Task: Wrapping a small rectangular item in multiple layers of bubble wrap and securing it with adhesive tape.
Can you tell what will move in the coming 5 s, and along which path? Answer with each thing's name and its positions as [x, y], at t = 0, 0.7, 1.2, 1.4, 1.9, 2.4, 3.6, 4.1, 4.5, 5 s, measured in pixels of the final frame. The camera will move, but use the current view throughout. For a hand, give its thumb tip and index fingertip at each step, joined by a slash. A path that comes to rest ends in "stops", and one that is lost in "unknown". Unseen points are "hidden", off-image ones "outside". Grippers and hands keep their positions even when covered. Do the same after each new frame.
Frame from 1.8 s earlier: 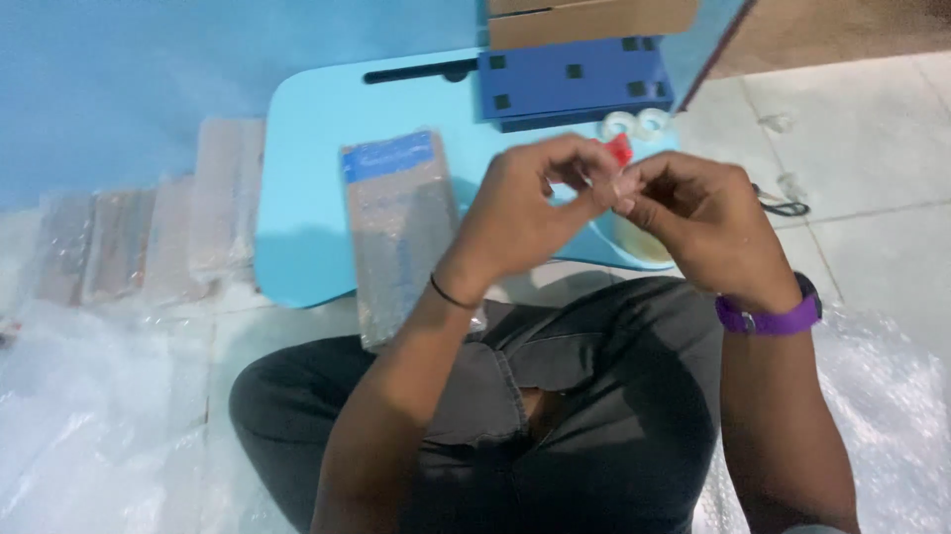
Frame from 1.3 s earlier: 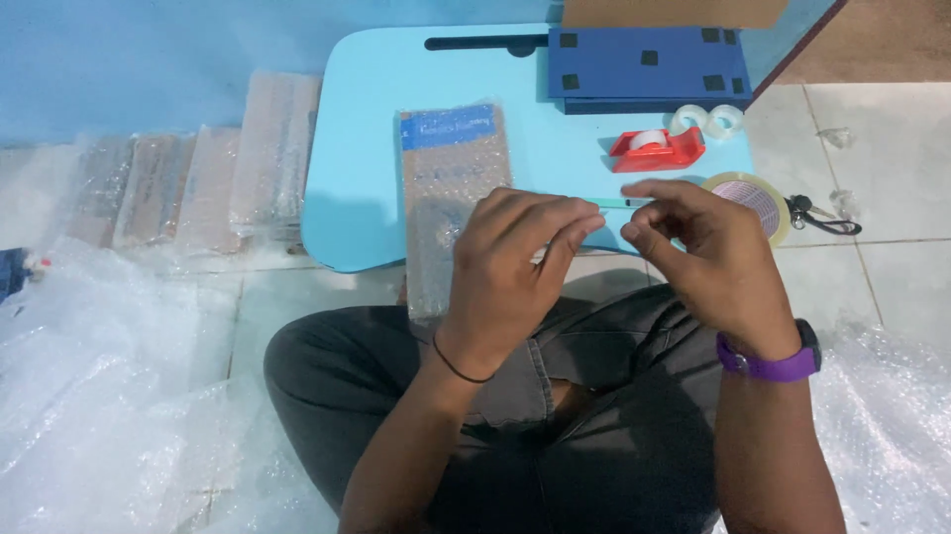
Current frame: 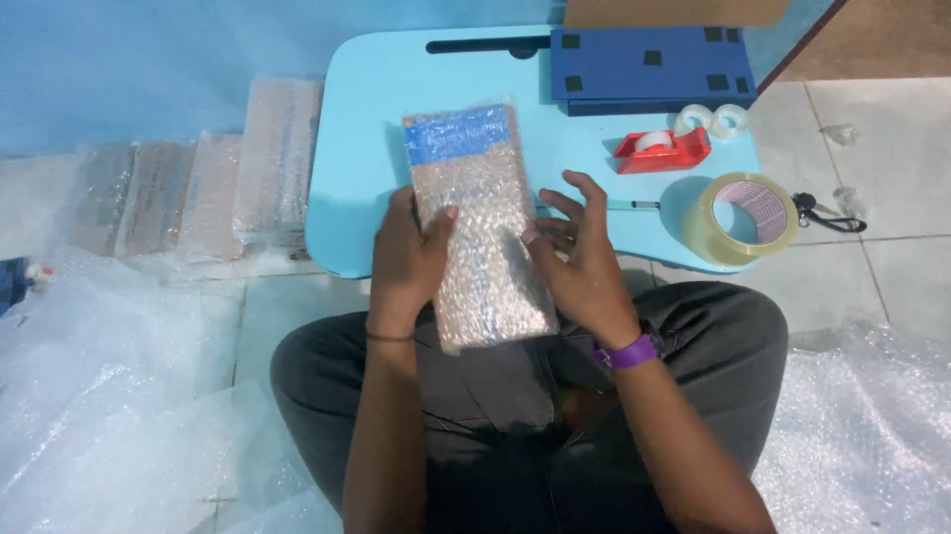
bubble-wrapped cardboard package with blue band: [478, 227] [512, 294] [518, 293] [538, 287] [556, 288] [550, 288] [550, 294] [544, 299] stops
left hand: [453, 206]/[415, 190] [499, 313]/[504, 281] [492, 278]/[488, 274] [538, 280]/[529, 249] [562, 283]/[566, 265] [557, 289]/[565, 266] [561, 292]/[542, 267] [556, 290]/[545, 277] [574, 286]/[558, 270] [560, 282]/[551, 277]
right hand: [531, 233]/[570, 170] [566, 242]/[618, 175] [570, 258]/[636, 198] [569, 259]/[634, 203] [594, 259]/[643, 207] [608, 264]/[663, 219] [597, 271]/[605, 262] [574, 275]/[577, 261] [596, 270]/[584, 256] [586, 266]/[582, 261]

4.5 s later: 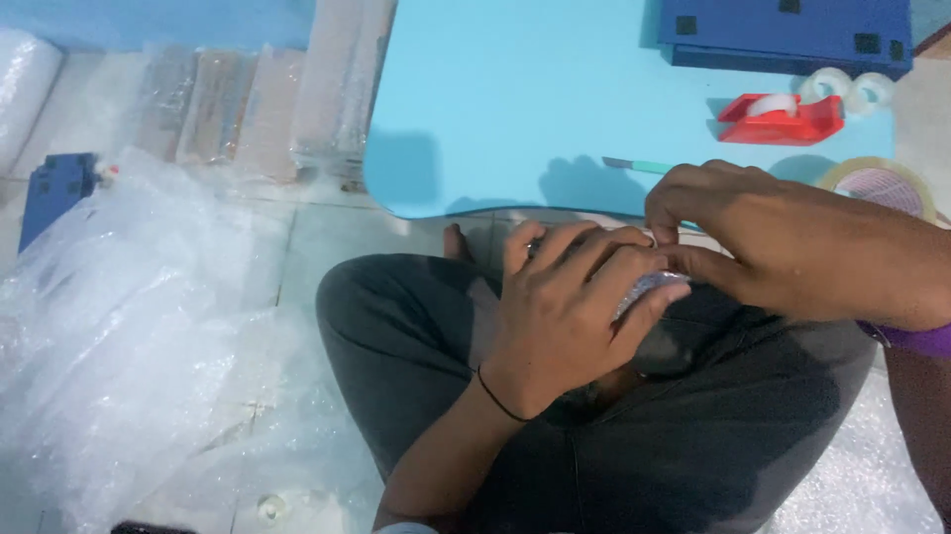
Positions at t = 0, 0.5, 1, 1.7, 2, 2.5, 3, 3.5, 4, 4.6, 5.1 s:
bubble-wrapped cardboard package with blue band: [632, 291] [625, 294] [631, 287] [613, 275] [582, 280] [584, 275] [585, 249] [559, 183] [613, 156] [600, 190] [583, 156]
left hand: [678, 286]/[657, 261] [660, 278]/[648, 269] [659, 287]/[645, 280] [651, 282]/[634, 262] [568, 287]/[570, 244] [551, 289]/[564, 276] [541, 249]/[539, 244] [462, 152]/[445, 119] [451, 170]/[471, 167] [455, 200]/[417, 144] [396, 187]/[424, 188]
right hand: [689, 261]/[676, 241] [679, 254]/[674, 247] [673, 238]/[682, 248] [664, 277]/[667, 257] [650, 287]/[655, 246] [691, 235]/[646, 232] [667, 179]/[706, 91] [660, 278]/[671, 228] [790, 162]/[811, 85] [763, 212]/[796, 150] [756, 191]/[759, 183]

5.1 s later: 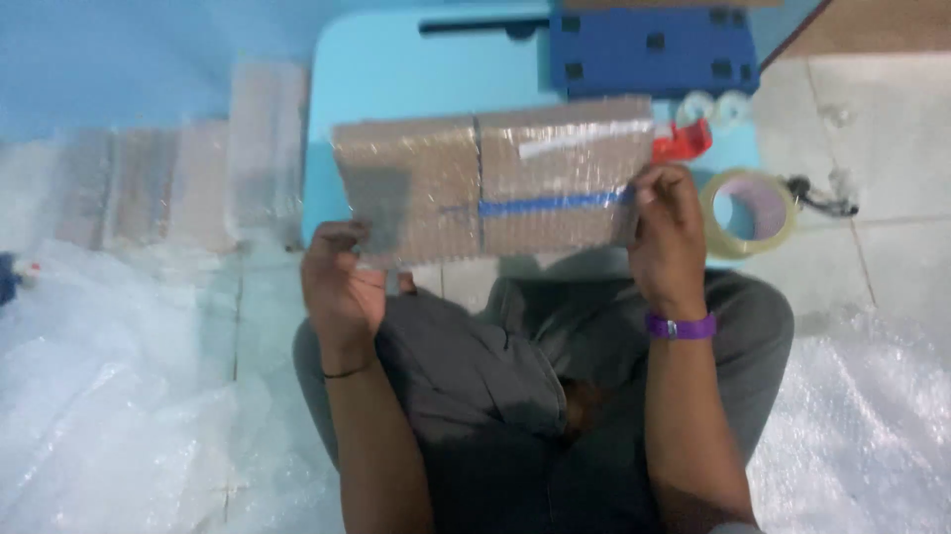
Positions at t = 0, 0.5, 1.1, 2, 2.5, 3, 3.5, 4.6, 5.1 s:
bubble-wrapped cardboard package with blue band: [498, 184] [510, 214] [500, 212] [474, 164] [468, 161] [471, 156] [469, 143] [416, 79] [421, 46]
left hand: [330, 234]/[358, 231] [397, 181]/[369, 189] [381, 200]/[370, 187] [383, 230]/[352, 177] [373, 228]/[357, 176] [340, 224]/[347, 183] [375, 202]/[359, 163] [396, 160]/[342, 123] [490, 230]/[489, 223]
right hand: [649, 194]/[651, 188] [605, 156]/[621, 147] [603, 187]/[598, 175] [593, 195]/[617, 146] [587, 188]/[594, 165] [596, 187]/[580, 145] [570, 166]/[582, 116] [528, 172]/[545, 108] [527, 146]/[542, 103]

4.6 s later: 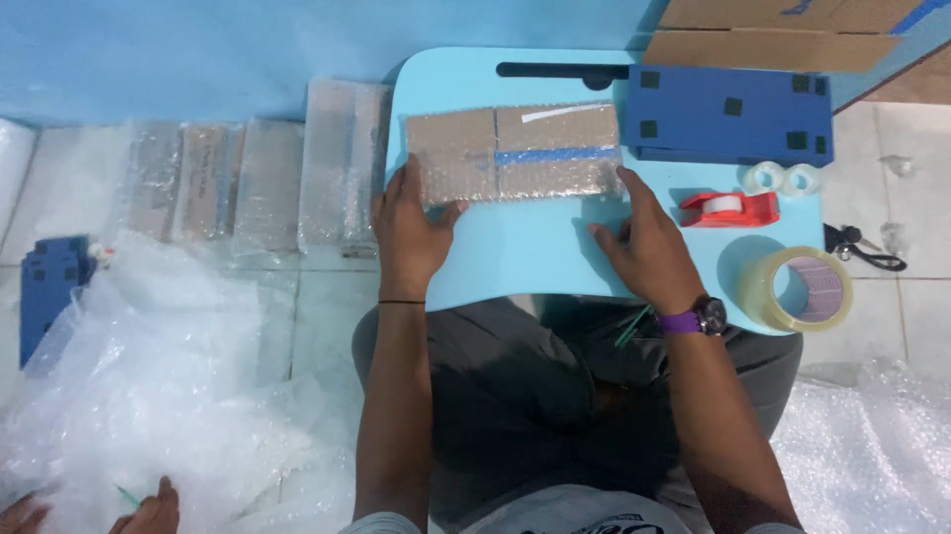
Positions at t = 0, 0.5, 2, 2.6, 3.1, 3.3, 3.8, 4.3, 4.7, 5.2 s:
bubble-wrapped cardboard package with blue band: [514, 154] [526, 125] [722, 132] [722, 132] [722, 132] [722, 132] [722, 132] [559, 165] [554, 219] [541, 235]
mint green craft knife: [633, 326] [633, 326] [680, 279] [651, 275] stops
blue rectangular panel with black pads: [731, 111] [731, 111] [731, 111] [727, 136] [731, 137] [734, 134] stops
left hand: [464, 202]/[414, 159] [557, 293]/[552, 279] [674, 265]/[645, 236] [670, 180]/[648, 106] [678, 178]/[657, 111] [676, 176]/[650, 100] [535, 121]/[496, 84] [453, 184]/[417, 163] [419, 242]/[415, 211] [444, 228]/[414, 191]
right hand: [597, 233]/[623, 171] [598, 203]/[620, 165] [725, 294]/[745, 263] [838, 145]/[845, 147] [819, 148]/[808, 161] [812, 149]/[807, 167] [827, 141]/[792, 124] [621, 165]/[654, 150] [703, 191]/[655, 178] [628, 229]/[640, 196]

